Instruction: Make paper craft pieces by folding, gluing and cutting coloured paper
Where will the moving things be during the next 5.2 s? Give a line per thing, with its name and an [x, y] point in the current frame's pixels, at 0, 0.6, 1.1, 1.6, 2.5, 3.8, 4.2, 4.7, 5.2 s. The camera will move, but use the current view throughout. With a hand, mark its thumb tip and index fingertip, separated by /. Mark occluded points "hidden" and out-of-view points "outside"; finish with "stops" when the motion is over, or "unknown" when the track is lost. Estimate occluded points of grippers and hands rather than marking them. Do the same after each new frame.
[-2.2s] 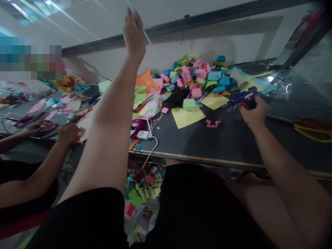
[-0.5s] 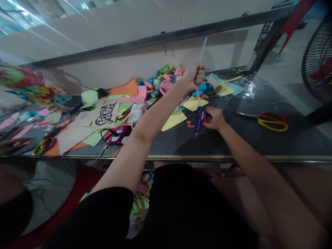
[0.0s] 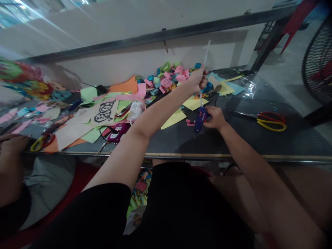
blue hot glue gun: [200, 119] [198, 120] [199, 121] [199, 120] [201, 113] [213, 97] [208, 100] [205, 111] [204, 114]
long translucent glue stick: [203, 72] [199, 66] [196, 66] [198, 69] [208, 81] hidden hidden [215, 88] [206, 77]
folded pink paper strip: [190, 123] [190, 123] [190, 123] [190, 123] [190, 123] [186, 113] [187, 114] [189, 117] [189, 117]
left hand: [207, 62]/[203, 71] [200, 61]/[200, 73] [198, 62]/[199, 74] [203, 68]/[202, 74] [202, 78]/[205, 83] [185, 113]/[186, 114] [186, 115]/[186, 116] [183, 96]/[184, 99] [207, 90]/[209, 92]
right hand: [200, 121]/[201, 114] [199, 123]/[204, 118] [199, 123]/[202, 118] [200, 123]/[202, 117] [203, 116]/[203, 108] [211, 104]/[213, 99] [208, 106]/[210, 99] [205, 114]/[206, 107] [200, 117]/[203, 112]

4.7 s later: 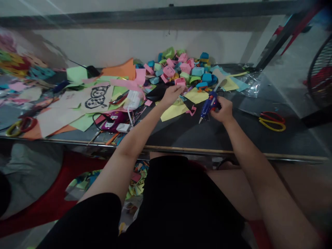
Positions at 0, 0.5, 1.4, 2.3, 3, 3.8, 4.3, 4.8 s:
blue hot glue gun: [209, 105] [208, 109] [209, 109] [211, 110] [211, 110] [216, 95] [215, 92] [218, 91]
long translucent glue stick: [222, 82] [215, 69] [210, 69] [209, 68] [206, 63] [234, 77] [236, 77] [238, 75]
folded pink paper strip: [191, 111] [191, 111] [191, 111] [191, 111] [191, 111] [195, 108] [197, 107] [196, 106]
left hand: [188, 87]/[188, 91] [215, 83]/[215, 86] [215, 83]/[211, 90] [215, 85]/[214, 89] [215, 85]/[214, 91] [193, 110]/[192, 112] [198, 108]/[197, 109] [196, 107]/[195, 108]
right hand: [208, 109]/[210, 101] [204, 112]/[207, 107] [202, 112]/[209, 108] [202, 112]/[211, 110] [202, 112]/[211, 110] [212, 99]/[217, 96] [209, 97]/[215, 94] [212, 96]/[217, 94]

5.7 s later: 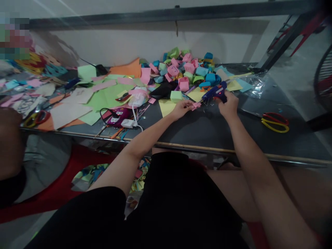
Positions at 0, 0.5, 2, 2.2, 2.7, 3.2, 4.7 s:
blue hot glue gun: [215, 93] [222, 89] [222, 97] stops
long translucent glue stick: [239, 77] hidden [248, 112] stops
folded pink paper strip: [195, 106] [192, 100] [214, 98] [214, 99] [213, 100] [208, 102] [207, 96]
light green paper box: [176, 95] [176, 95] [177, 97] [178, 87] [188, 95] [193, 95] [199, 99]
left hand: [195, 107]/[194, 106] [191, 103]/[189, 101] [178, 102]/[178, 92] [181, 92]/[178, 87] [192, 96]/[187, 92] [192, 89]/[196, 93] [195, 92]/[204, 95]
right hand: [215, 98]/[217, 91] [218, 96]/[227, 89] [215, 91]/[214, 94] [215, 92]/[213, 96] [213, 92]/[211, 96] [208, 95]/[207, 99] [205, 103]/[202, 98]

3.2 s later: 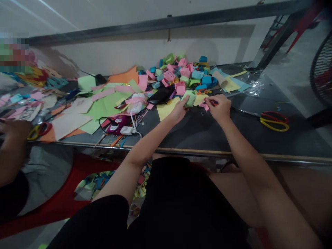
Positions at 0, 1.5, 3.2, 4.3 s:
blue hot glue gun: [213, 102] [213, 102] [201, 90] [184, 94]
long translucent glue stick: [246, 113] [246, 113] [242, 109] [231, 108]
light green paper box: [190, 99] [196, 103] [159, 104] [159, 104]
left hand: [188, 92]/[192, 97] [191, 95]/[201, 98] [204, 102]/[200, 108] [190, 106]/[192, 106]
right hand: [205, 98]/[204, 102] [202, 106]/[199, 101] [198, 102]/[200, 98] [204, 98]/[201, 97]

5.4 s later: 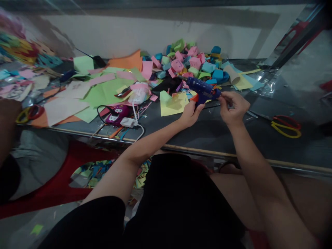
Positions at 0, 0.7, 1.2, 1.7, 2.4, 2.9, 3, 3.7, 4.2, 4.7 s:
blue hot glue gun: [203, 90] [208, 92] [215, 80] [215, 80] [214, 80] [210, 85] [207, 82] [197, 79] [198, 80] [201, 83]
long translucent glue stick: [243, 110] [241, 95] [251, 86] [251, 85] [252, 84] [249, 91] [250, 91] [238, 104] [242, 105] [246, 106]
right hand: [219, 96]/[217, 95] [197, 101]/[204, 94] [204, 87]/[210, 84] unknown

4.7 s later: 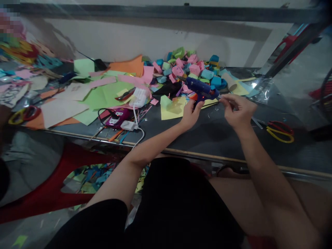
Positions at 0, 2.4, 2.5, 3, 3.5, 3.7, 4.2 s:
blue hot glue gun: [201, 89] [233, 84] [234, 85] [240, 92] [235, 96] [238, 95] [237, 94]
long translucent glue stick: [243, 112] [259, 83] [260, 84] [266, 98] [262, 100] [265, 100] [265, 101]
pink paper box: [186, 88] [186, 88] [186, 88] [186, 88] [186, 88] [186, 88] [196, 82]
left hand: [203, 98]/[201, 102] [212, 113]/[214, 107] [208, 112]/[210, 107] [174, 108]/[168, 95] [176, 103]/[170, 87] [190, 93]/[189, 81] [193, 79]/[191, 77]
right hand: [220, 99]/[219, 97] [230, 91]/[226, 91] [233, 91]/[228, 91] [239, 97]/[233, 98] [232, 100]/[229, 102] [236, 99]/[231, 101] [236, 99]/[231, 99]

